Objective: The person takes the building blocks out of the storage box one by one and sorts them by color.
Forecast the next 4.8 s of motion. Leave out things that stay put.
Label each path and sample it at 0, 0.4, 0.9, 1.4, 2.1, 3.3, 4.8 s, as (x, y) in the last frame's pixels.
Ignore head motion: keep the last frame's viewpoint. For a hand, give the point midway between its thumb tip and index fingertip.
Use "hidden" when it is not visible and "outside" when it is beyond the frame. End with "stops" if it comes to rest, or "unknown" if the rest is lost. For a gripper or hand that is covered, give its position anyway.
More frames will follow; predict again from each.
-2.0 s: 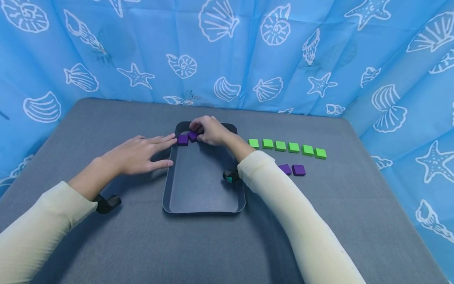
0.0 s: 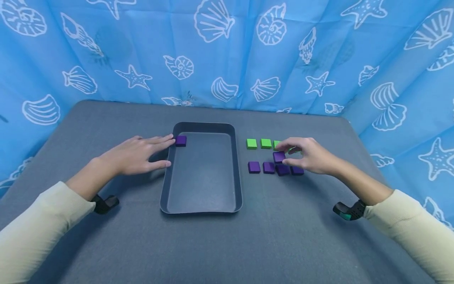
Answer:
purple square block: (279, 157) (303, 163) (312, 168) stops
right hand: (284, 156) (306, 163) (315, 166) (314, 167) (304, 149) (207, 134) (187, 137)

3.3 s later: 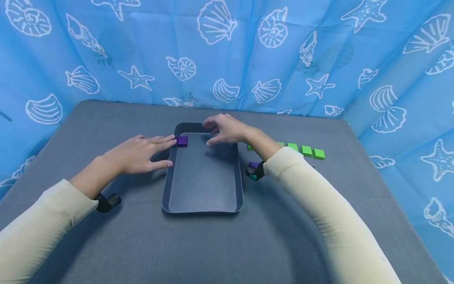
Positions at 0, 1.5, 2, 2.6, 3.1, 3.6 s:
purple square block: (182, 141) (185, 142) (197, 143) (234, 146) (272, 154) hidden
right hand: (209, 135) (189, 138) (201, 139) (238, 144) (277, 152) unknown

